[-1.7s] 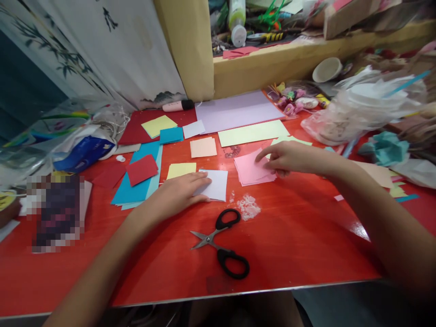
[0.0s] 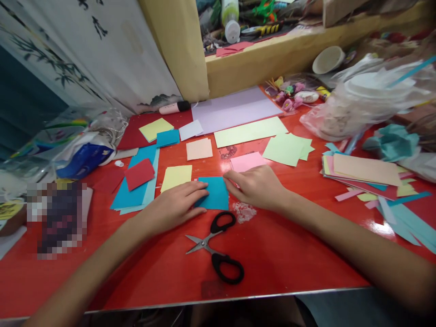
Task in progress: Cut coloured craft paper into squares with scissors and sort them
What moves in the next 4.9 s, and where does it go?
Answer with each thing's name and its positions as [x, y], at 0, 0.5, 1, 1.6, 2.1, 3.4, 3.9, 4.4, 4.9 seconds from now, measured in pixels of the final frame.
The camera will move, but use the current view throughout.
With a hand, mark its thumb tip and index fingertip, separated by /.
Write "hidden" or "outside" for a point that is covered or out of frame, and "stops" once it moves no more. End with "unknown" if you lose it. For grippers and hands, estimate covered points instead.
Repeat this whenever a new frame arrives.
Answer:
teal paper square: [213, 193] [211, 189] [174, 121] [166, 139] stops
light green paper square: hidden [208, 191] [208, 191] [208, 191] [212, 189] [207, 184] [217, 180] [207, 189] [204, 190]
left hand: [205, 212]/[210, 197] [201, 201]/[208, 194] [159, 123]/[163, 119] [192, 168]/[198, 163] [211, 205]/[218, 196] [195, 177]/[198, 176] [198, 181]/[196, 186] [218, 207]/[218, 191] [217, 206]/[219, 195]
right hand: [228, 179]/[231, 182] [228, 181]/[231, 183] [226, 186]/[230, 190] [227, 183]/[227, 185] [227, 182]/[227, 182] [218, 182]/[238, 187] [222, 173]/[240, 179] [217, 174]/[202, 184] [216, 175]/[197, 187]

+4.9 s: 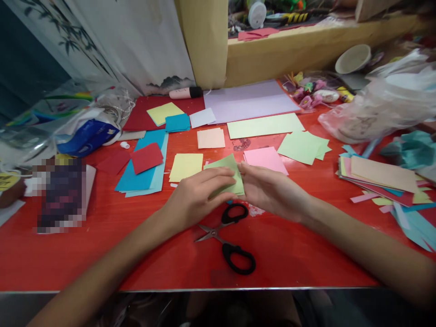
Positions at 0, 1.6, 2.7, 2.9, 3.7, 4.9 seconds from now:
light green paper square: [227, 175] hidden [293, 140] stops
teal paper square: hidden [226, 182] [179, 122] stops
red paper square: hidden hidden [217, 176] [217, 176] [225, 177] [152, 99]
left hand: [235, 195]/[237, 184] [216, 200]/[221, 183] [178, 123]/[178, 123] [190, 140]/[194, 132] [226, 189]/[225, 174] [134, 102]/[142, 82]

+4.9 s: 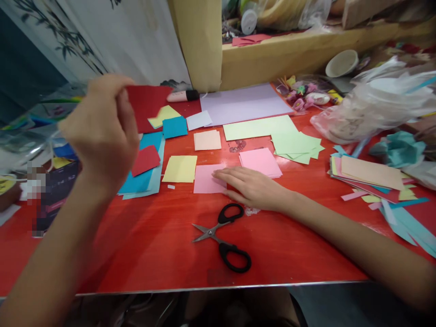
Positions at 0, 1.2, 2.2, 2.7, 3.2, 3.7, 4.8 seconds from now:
red paper square: [149, 104] [142, 158] stops
pink paper square: [208, 179] [254, 162] hidden hidden hidden hidden hidden
stack of pink paper squares: [260, 163] [260, 159] [240, 143] [240, 142] [248, 145] [248, 149] [240, 157]
stack of yellow paper squares: [181, 169] [181, 169] [181, 169] [181, 169] [181, 169] [181, 169] [180, 147]
left hand: [132, 107]/[139, 88] [253, 166]/[248, 153] [231, 151]/[222, 126] [232, 149]/[225, 126] [234, 155]/[248, 125] [233, 155]/[242, 133] [170, 143]/[178, 138]
right hand: [225, 192]/[215, 178] [273, 175]/[262, 170] [249, 146]/[249, 142] [251, 146]/[248, 146] [250, 155]/[255, 130] [257, 150]/[253, 147] [251, 159]/[246, 151]

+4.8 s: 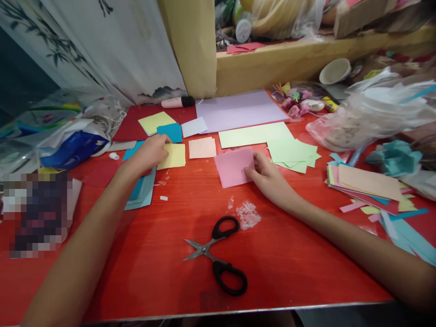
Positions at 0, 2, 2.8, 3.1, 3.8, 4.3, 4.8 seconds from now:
stack of pink paper squares: [235, 167] hidden [133, 137] stops
stack of light green paper squares: [293, 154] [293, 154] [266, 163] [252, 171] [254, 171] [246, 156] [245, 159]
right hand: [247, 169]/[242, 161] [248, 163]/[250, 155] [265, 171]/[269, 153] [260, 164]/[259, 156] [256, 169]/[258, 169] [257, 158]/[257, 152] [248, 168]/[252, 154]

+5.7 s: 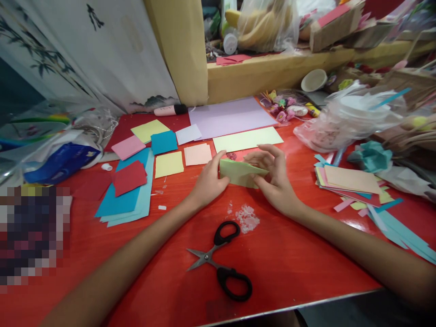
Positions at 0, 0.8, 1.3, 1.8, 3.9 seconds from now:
stack of light green paper squares: [242, 173] [246, 165] [242, 167] [244, 170] [120, 131]
left hand: [225, 178]/[230, 153] [235, 182]/[243, 149] [216, 167]/[227, 157] [232, 166]/[237, 163] unknown
right hand: [253, 175]/[259, 150] [248, 175]/[257, 150] [251, 175]/[256, 154] [248, 178]/[251, 153] [247, 169]/[249, 163]

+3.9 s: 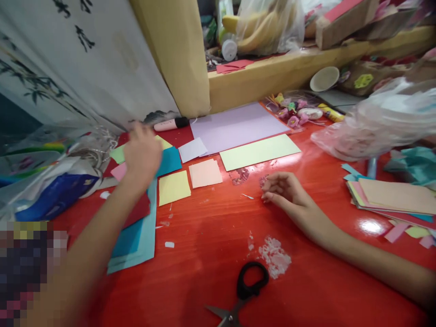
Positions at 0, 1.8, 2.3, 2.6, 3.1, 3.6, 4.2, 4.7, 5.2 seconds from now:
stack of yellow paper squares: [174, 187] [174, 187] [174, 187] [174, 187] [161, 203] [166, 222] [166, 222] [166, 222] hidden
stack of red paper squares: [138, 210] [138, 210] [120, 218] [128, 208] [214, 228] [225, 213] [213, 213] [129, 224] hidden
right hand: [267, 192]/[268, 184] [265, 201]/[261, 194] [268, 202]/[261, 196] [266, 203]/[261, 200] [232, 226]/[228, 197] [230, 214]/[231, 188] [234, 211]/[234, 196] [233, 210]/[233, 196] [233, 214]/[233, 202]

